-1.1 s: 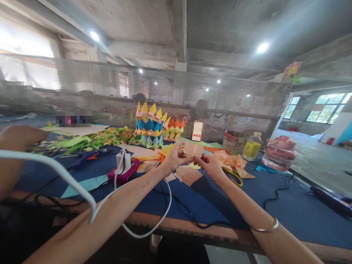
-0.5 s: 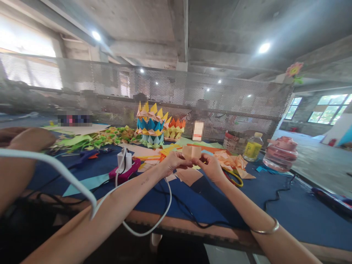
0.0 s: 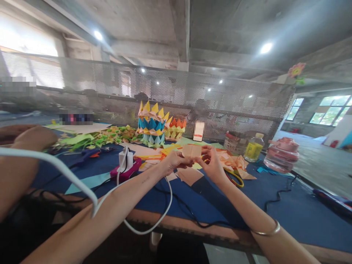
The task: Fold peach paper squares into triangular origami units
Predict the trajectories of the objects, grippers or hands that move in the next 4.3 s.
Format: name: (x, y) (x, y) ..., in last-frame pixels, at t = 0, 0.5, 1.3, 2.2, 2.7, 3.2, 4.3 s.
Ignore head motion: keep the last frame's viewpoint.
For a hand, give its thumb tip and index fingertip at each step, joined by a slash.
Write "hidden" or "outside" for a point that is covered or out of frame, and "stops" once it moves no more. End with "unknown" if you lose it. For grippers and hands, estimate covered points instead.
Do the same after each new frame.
right hand: (196, 157)/(200, 149) (197, 157)/(196, 157) (198, 158)/(195, 159) (196, 159)/(195, 161) (197, 160)/(196, 161) (192, 160)/(196, 154) (195, 157)/(194, 160)

